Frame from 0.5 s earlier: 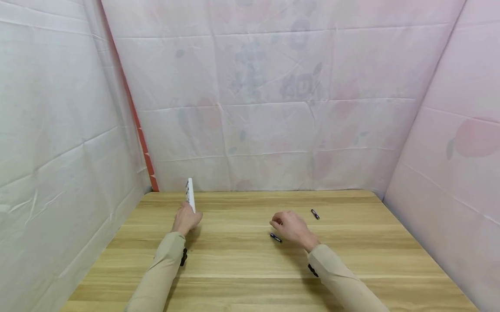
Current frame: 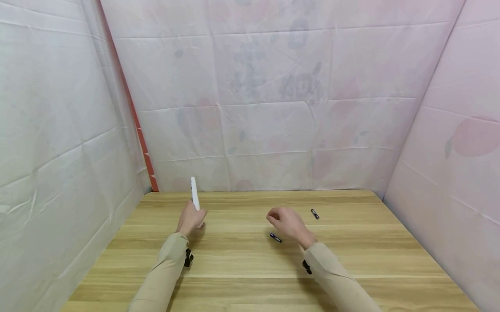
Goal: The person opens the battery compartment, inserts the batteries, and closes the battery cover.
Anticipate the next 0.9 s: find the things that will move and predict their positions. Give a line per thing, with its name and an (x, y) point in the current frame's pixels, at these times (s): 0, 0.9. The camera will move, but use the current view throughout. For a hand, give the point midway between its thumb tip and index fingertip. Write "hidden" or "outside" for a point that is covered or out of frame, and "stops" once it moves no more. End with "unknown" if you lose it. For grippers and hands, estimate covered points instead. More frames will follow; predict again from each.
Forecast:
white remote control: (196, 200) (208, 201)
left hand: (204, 208) (215, 200)

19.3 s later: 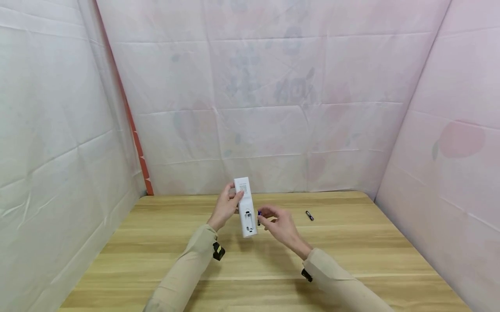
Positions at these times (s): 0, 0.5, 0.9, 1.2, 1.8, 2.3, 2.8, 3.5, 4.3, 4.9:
small dark battery: (259, 218) (254, 220) (253, 222) stops
right hand: (265, 217) (261, 219) (259, 222) stops

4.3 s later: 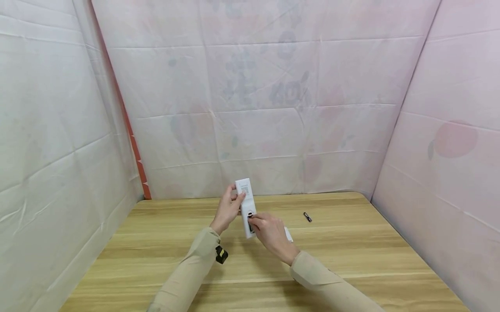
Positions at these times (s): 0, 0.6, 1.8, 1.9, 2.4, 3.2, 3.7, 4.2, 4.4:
right hand: (256, 226) (256, 226) (264, 226) (265, 227) (280, 225) (302, 219) (310, 226) stops

